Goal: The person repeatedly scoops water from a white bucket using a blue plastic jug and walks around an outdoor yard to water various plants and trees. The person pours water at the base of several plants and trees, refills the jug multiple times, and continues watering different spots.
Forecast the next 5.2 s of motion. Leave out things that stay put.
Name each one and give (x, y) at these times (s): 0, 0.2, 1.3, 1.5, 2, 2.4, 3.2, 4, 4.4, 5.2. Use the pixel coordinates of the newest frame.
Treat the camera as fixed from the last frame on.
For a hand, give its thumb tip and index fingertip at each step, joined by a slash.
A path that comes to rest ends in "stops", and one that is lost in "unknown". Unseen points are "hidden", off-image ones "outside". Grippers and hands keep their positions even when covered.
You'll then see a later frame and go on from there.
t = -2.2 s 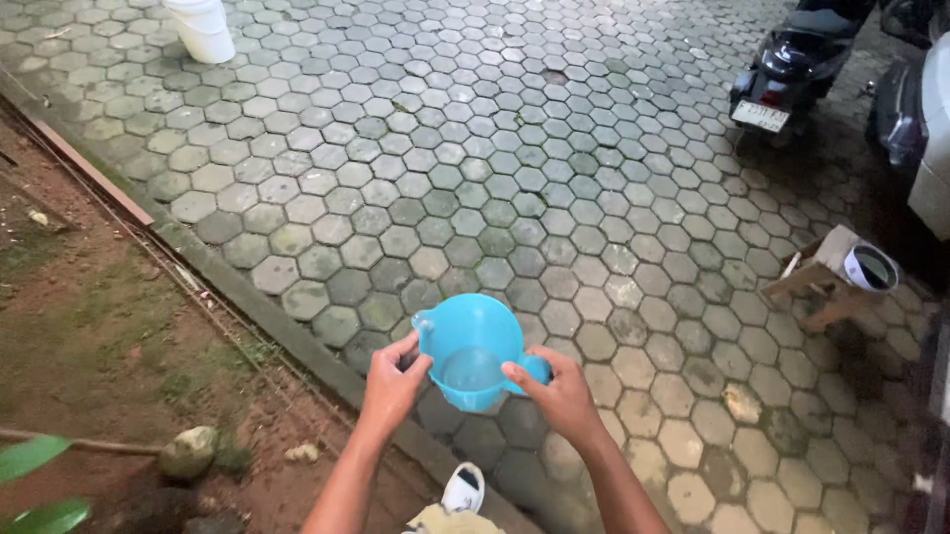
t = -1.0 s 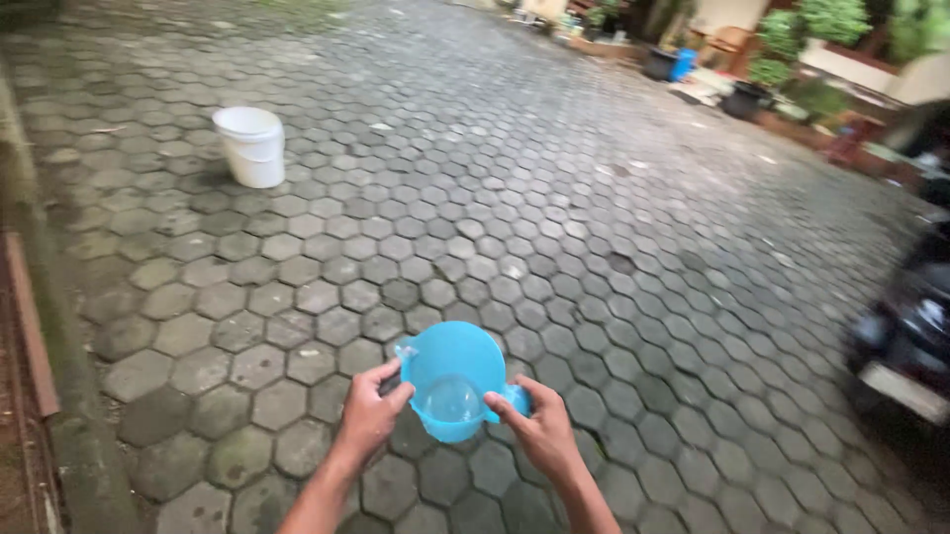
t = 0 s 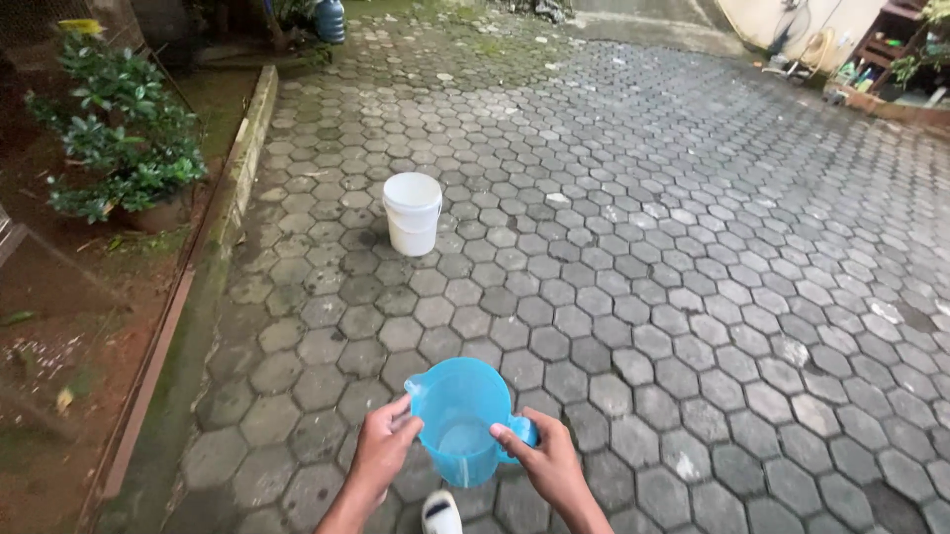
blue plastic jug: (462, 420) (480, 327) (472, 151) (454, 147) (429, 114) (430, 124) (407, 183) (408, 222) (407, 225) (413, 236)
left hand: (418, 424)/(430, 397) (445, 338)/(438, 320) (452, 162)/(453, 154) (437, 156)/(433, 149) (416, 117)/(414, 109) (419, 135)/(410, 134) (406, 189)/(391, 190) (383, 196)/(382, 183) stops
right hand: (492, 428)/(522, 451) (505, 333)/(519, 345) (489, 155)/(501, 160) (472, 148)/(485, 154) (443, 116)/(450, 123) (442, 113)/(447, 121) (415, 179)/(424, 188) (408, 221)/(416, 222) (402, 223)/(409, 224) (402, 229)/(408, 230)

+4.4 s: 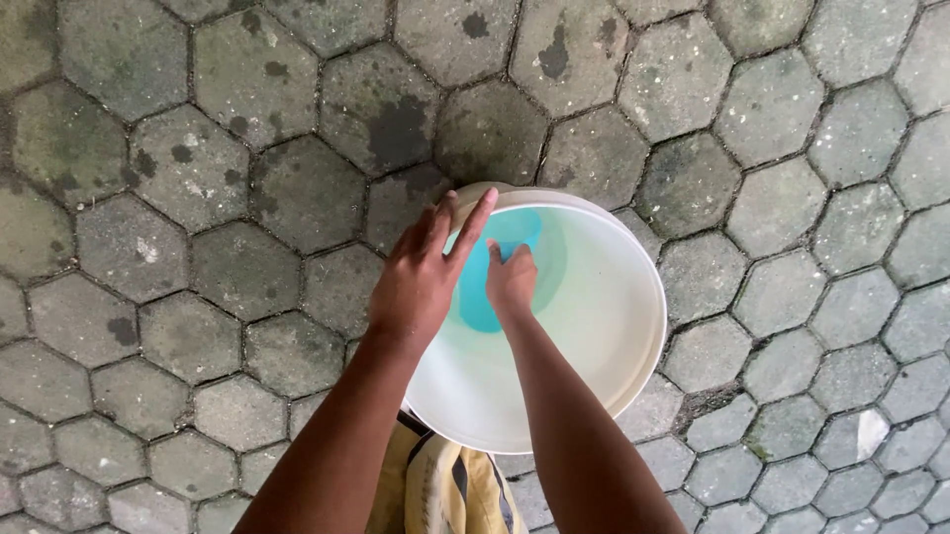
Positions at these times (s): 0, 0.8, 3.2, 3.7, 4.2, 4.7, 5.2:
right hand: (493, 244)/(507, 260) (496, 228)/(509, 239) unknown

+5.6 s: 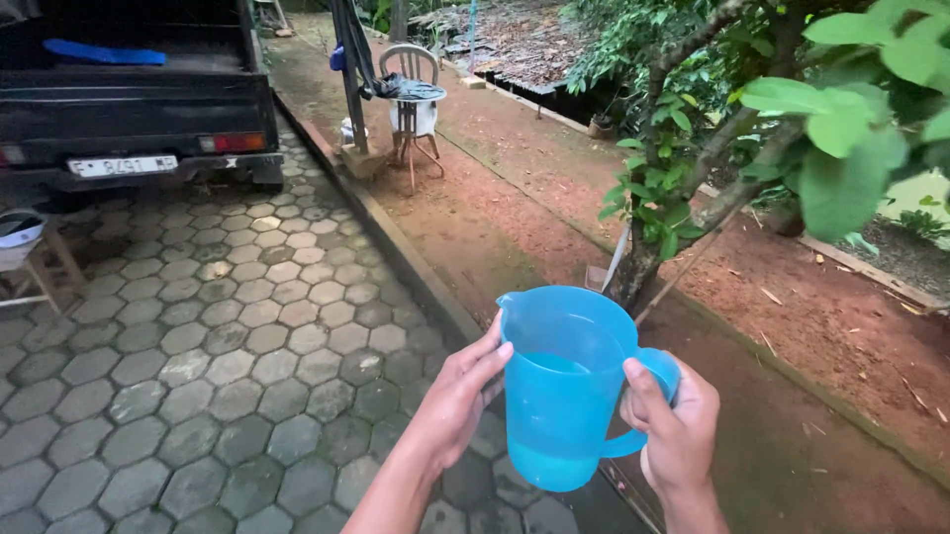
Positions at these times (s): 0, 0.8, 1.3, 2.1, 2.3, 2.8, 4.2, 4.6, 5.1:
blue plastic jug: (563, 387) (483, 161) (457, 109) (488, 82) (499, 69) (511, 46) (502, 27) (490, 26) (478, 21)
left hand: (511, 342)/(512, 307) (458, 143)/(458, 144) (440, 98)/(441, 96) (469, 79)/(473, 82) (478, 66)/(485, 71) (493, 41)/(501, 45) (488, 25)/(489, 27) (477, 21)/(478, 25) (465, 17)/(467, 22)
right hand: (633, 361)/(654, 403) (507, 146)/(520, 162) (476, 102)/(483, 115) (500, 80)/(507, 87) (510, 63)/(516, 71) (521, 41)/(523, 48) (509, 22)/(514, 27) (497, 22)/(500, 27) (484, 17)/(487, 22)

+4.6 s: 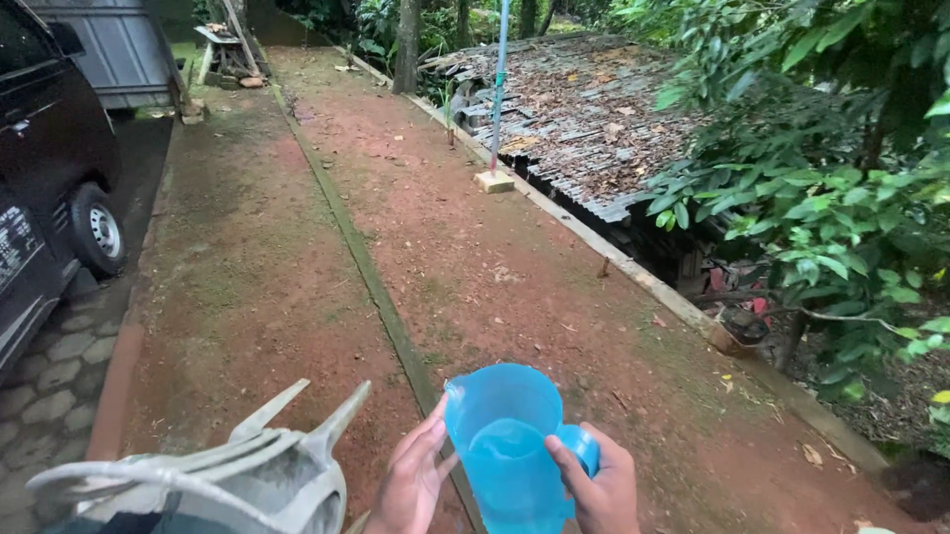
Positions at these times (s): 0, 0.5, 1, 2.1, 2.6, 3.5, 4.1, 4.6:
blue plastic jug: (509, 448) (467, 284) (435, 224) (338, 127) (303, 105) (293, 64) (291, 58) (284, 49)
left hand: (438, 421)/(448, 394) (417, 269)/(431, 269) (414, 218)/(411, 217) (326, 126)/(323, 121) (291, 108)/(286, 108) (284, 64)/(281, 62) (284, 58)/(280, 59) (277, 50)/(275, 49)
right hand: (553, 438)/(572, 475) (494, 272)/(506, 291) (454, 223)/(460, 230) (350, 123)/(359, 130) (311, 97)/(321, 101) (302, 61)/(308, 67) (297, 52)/(302, 58) (290, 46)/(295, 50)

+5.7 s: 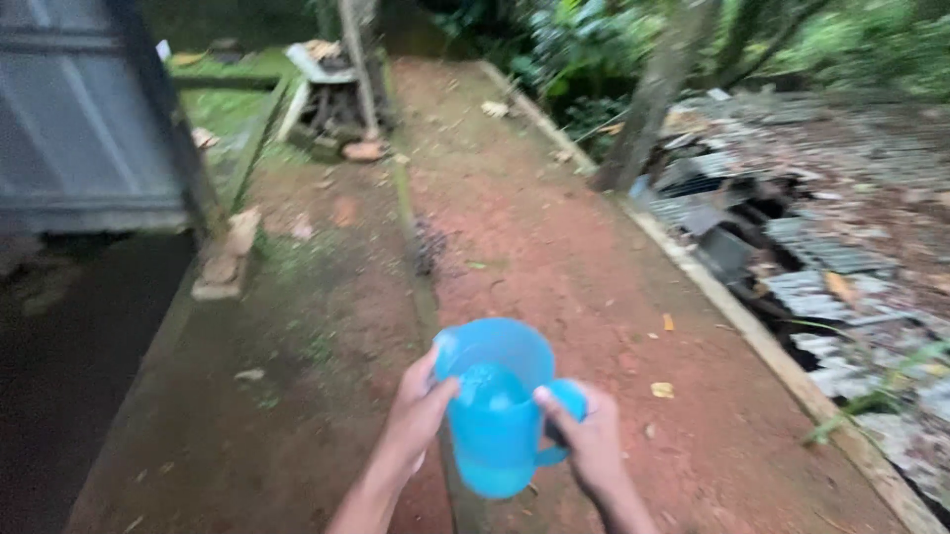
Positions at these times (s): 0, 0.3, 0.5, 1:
blue plastic jug: (496, 405) (468, 294) (466, 250) (477, 158)
left hand: (459, 381)/(448, 338) (434, 271)/(425, 255) (435, 220)/(424, 227) (454, 134)/(464, 138)
right hand: (540, 394)/(563, 418) (497, 279)/(503, 301) (490, 231)/(499, 252) (495, 153)/(501, 166)

